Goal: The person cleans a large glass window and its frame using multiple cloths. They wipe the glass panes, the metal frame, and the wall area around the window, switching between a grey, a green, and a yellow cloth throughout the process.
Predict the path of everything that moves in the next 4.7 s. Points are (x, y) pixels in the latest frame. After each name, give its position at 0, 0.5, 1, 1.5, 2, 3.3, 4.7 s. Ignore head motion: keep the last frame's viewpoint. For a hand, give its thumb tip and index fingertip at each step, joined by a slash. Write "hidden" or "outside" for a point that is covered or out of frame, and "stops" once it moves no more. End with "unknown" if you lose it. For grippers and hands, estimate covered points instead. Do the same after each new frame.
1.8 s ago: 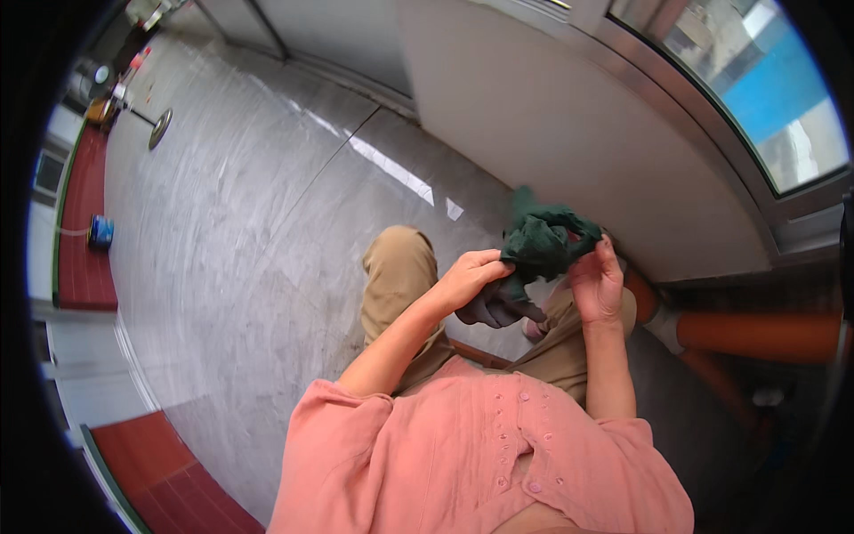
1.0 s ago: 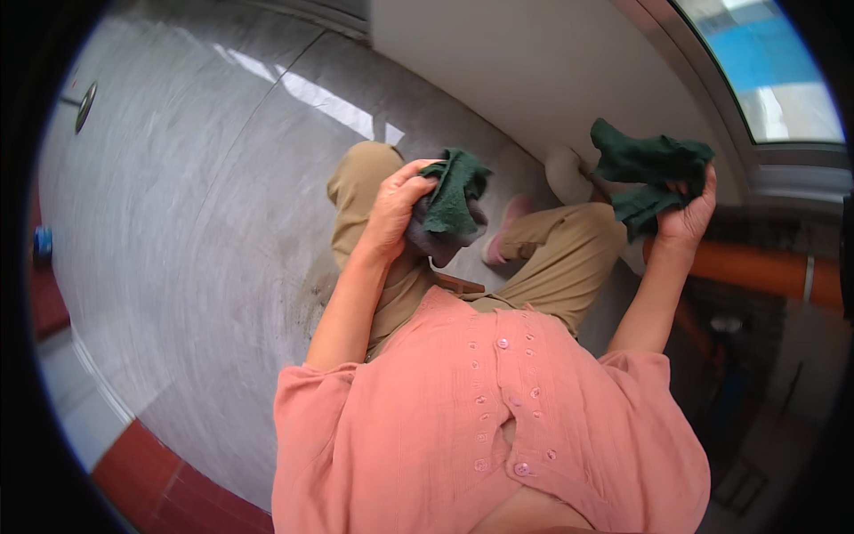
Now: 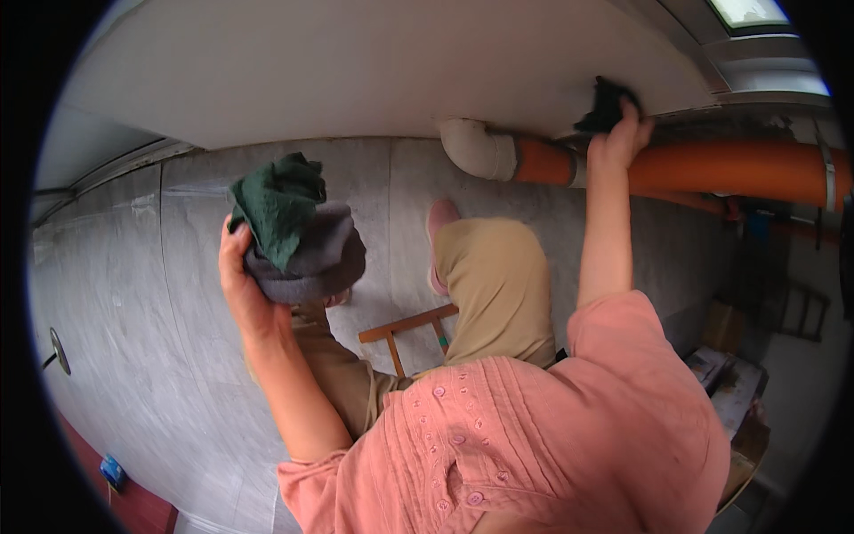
dark green cloth: (607, 105) (554, 38) (652, 66) (602, 110) (456, 137) (493, 161) (487, 139)
bunch of grey and green cloths: (296, 232) (309, 225) (313, 225) (316, 225) (309, 228) (309, 231) (336, 228)
left hand: (239, 228)/(250, 204) (260, 225)/(273, 196) (258, 214)/(272, 195) (256, 217)/(269, 196) (254, 228)/(265, 206) (262, 243)/(273, 213) (294, 231)/(299, 207)
right hand: (617, 95)/(624, 93) (488, 72)/(480, 65) (623, 61)/(631, 57) (611, 108)/(621, 111) (465, 125)/(471, 120) (470, 185)/(465, 184) (488, 153)/(491, 143)

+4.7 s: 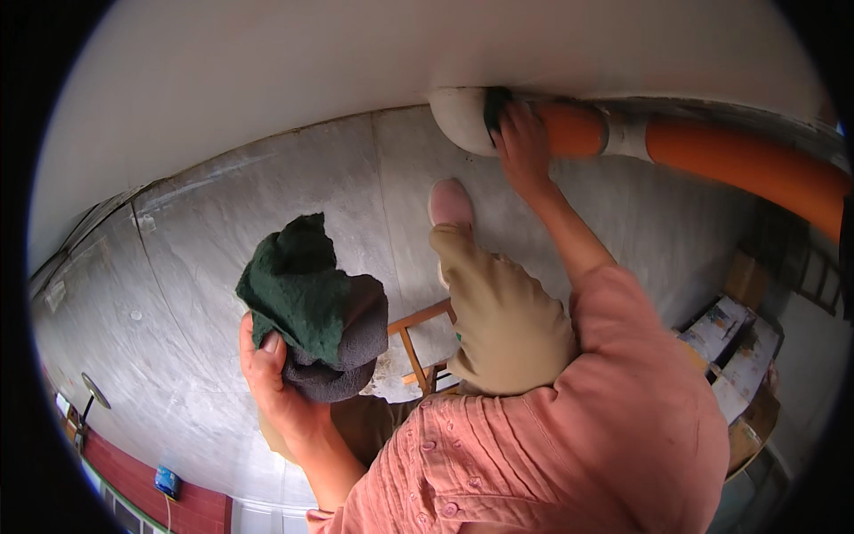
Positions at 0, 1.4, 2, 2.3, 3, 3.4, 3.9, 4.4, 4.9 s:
dark green cloth: (498, 109) (501, 102) (558, 151) (550, 102) (562, 146) (519, 161) (530, 160) (519, 103) (580, 138)
bunch of grey and green cloths: (315, 312) (307, 321) (321, 323) (334, 330) (337, 327) (329, 328) (338, 323) (318, 330) (321, 332)
left hand: (265, 340)/(264, 293) (233, 361)/(238, 315) (248, 363)/(254, 315) (255, 364)/(267, 340) (262, 358)/(273, 327) (270, 364)/(270, 327) (257, 366)/(275, 336) (244, 363)/(249, 331) (250, 368)/(253, 336)
right hand: (500, 127)/(503, 113) (514, 118)/(510, 103) (563, 151)/(565, 139) (555, 111)/(558, 105) (564, 139)/(578, 143) (569, 145)/(555, 125) (544, 158)/(551, 146) (533, 105)/(539, 98) (569, 141)/(580, 138)

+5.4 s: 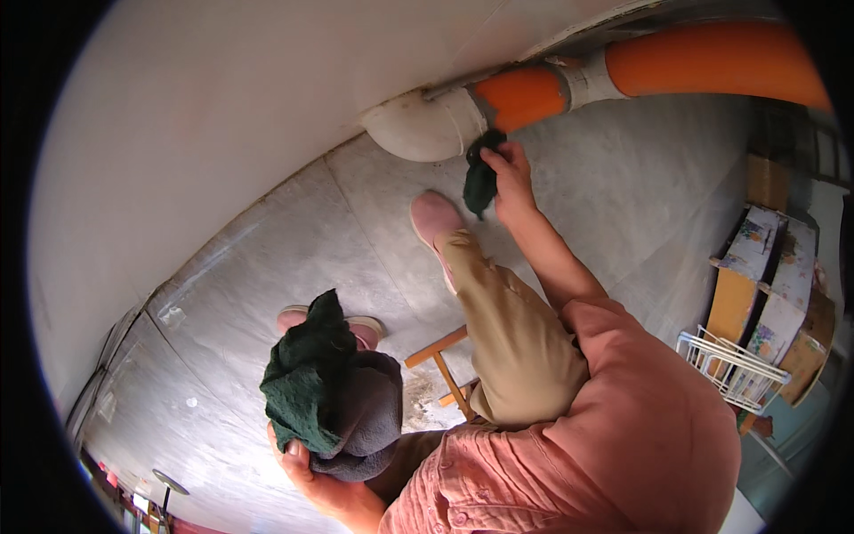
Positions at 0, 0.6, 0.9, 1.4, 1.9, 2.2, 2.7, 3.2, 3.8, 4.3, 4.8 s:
dark green cloth: (482, 174) (460, 85) (441, 150) (377, 118) (379, 116) (423, 148) (413, 113) (419, 125) (464, 185) (460, 179) (463, 164)
bunch of grey and green cloths: (334, 392) (350, 398) (347, 394) (351, 402) (355, 413) (351, 417) (350, 418) (349, 403) (354, 402) (354, 403) (358, 410)
left hand: (280, 446)/(271, 407) (299, 446)/(289, 405) (303, 448)/(292, 405) (324, 457)/(308, 419) (315, 463)/(308, 428) (314, 472)/(311, 440) (311, 466)/(314, 435) (316, 456)/(302, 413) (325, 452)/(316, 423) (324, 464)/(314, 424) (322, 462)/(313, 424)
right hand: (487, 145)/(493, 138) (464, 100)/(471, 95) (451, 163)/(450, 155) (385, 146)/(376, 140) (380, 153)/(374, 151) (408, 172)/(399, 164) (422, 131)/(424, 125) (429, 136)/(430, 130) (467, 177)/(465, 173) (466, 143)/(457, 141) (457, 144)/(450, 133)

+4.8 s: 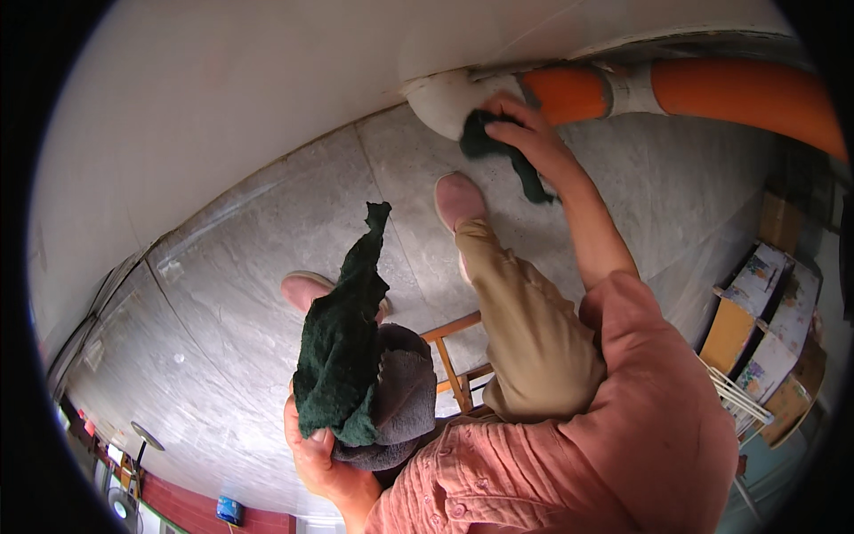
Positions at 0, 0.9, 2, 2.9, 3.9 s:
dark green cloth: (498, 147) (493, 119) (500, 117) (559, 138) hidden
bunch of grey and green cloths: (362, 376) (361, 378) (365, 370) (349, 357) (332, 480)
left hand: (317, 427)/(312, 387) (323, 425)/(304, 382) (328, 415)/(315, 379) (296, 405)/(286, 369) (281, 485)/(278, 460)
right hand: (495, 126)/(489, 116) (449, 121)/(439, 99) (475, 125)/(463, 111) (583, 125)/(577, 117) (306, 511)/(263, 495)

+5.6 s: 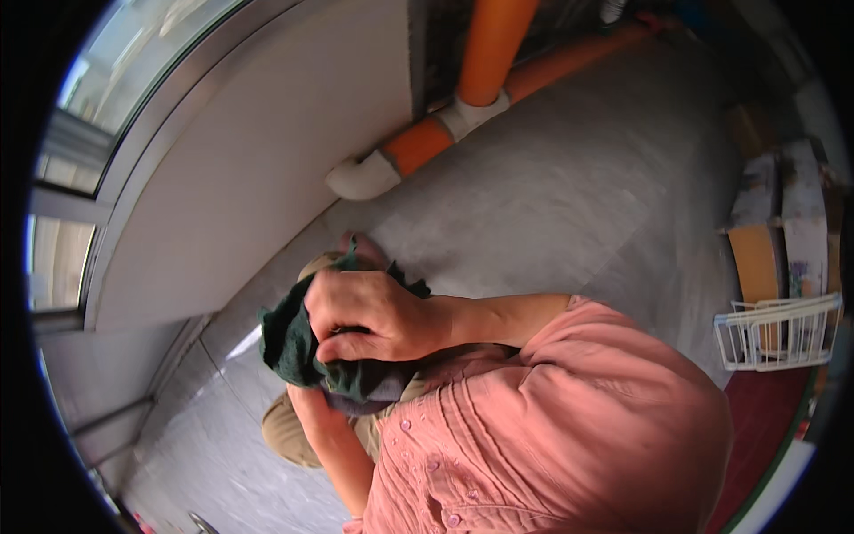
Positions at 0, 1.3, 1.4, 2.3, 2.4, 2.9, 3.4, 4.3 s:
dark green cloth: hidden (385, 171) (394, 180) (409, 202) (401, 190) (359, 169) (371, 170) (288, 312)
bunch of grey and green cloths: (334, 366) (373, 308) (374, 310) (376, 297) (380, 300) (377, 301) (370, 288) (259, 376)
left hand: (304, 347)/(310, 309) (350, 320)/(344, 303) (349, 319)/(344, 302) (366, 314)/(359, 289) (367, 313)/(361, 288) (370, 309)/(367, 282) (357, 255)/(360, 235) (219, 367)/(239, 350)
right hand: (324, 360)/(319, 332) (393, 184)/(386, 180) (403, 191)/(394, 185) (413, 196)/(418, 189) (405, 183)/(409, 173) (369, 176)/(362, 171) (377, 174)/(367, 171) (282, 273)/(261, 261)

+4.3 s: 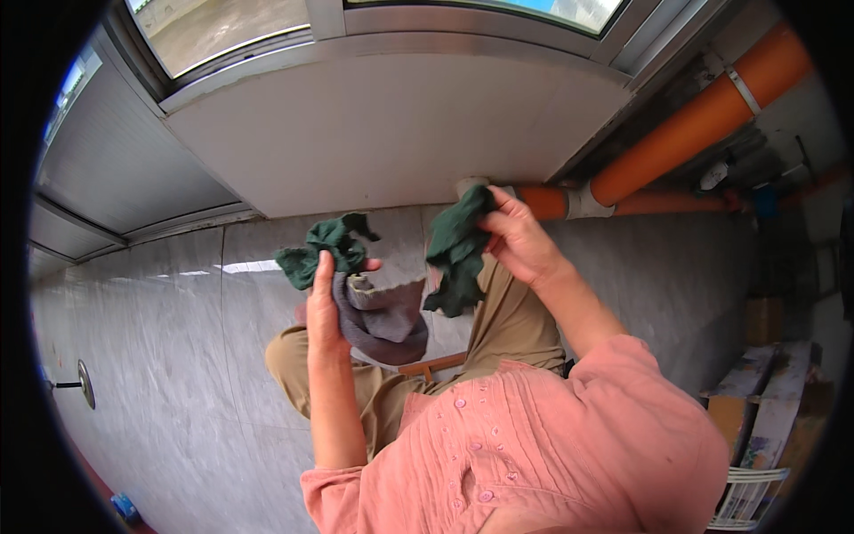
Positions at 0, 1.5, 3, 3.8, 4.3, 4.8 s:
dark green cloth: (458, 247) (362, 176) (491, 55) (480, 134) (451, 76) (405, 178)
bunch of grey and green cloths: (358, 287) (346, 245) (316, 223) (308, 230) (298, 231) (287, 235)
left hand: (319, 251)/(355, 251) (297, 204)/(331, 186) (273, 196)/(301, 180) (266, 203)/(293, 185) (254, 211)/(282, 192) (247, 226)/(275, 203)
right hand: (480, 214)/(471, 194) (370, 173)/(366, 163) (498, 72)/(505, 67) (491, 124)/(500, 117) (450, 93)/(437, 81) (411, 177)/(403, 180)

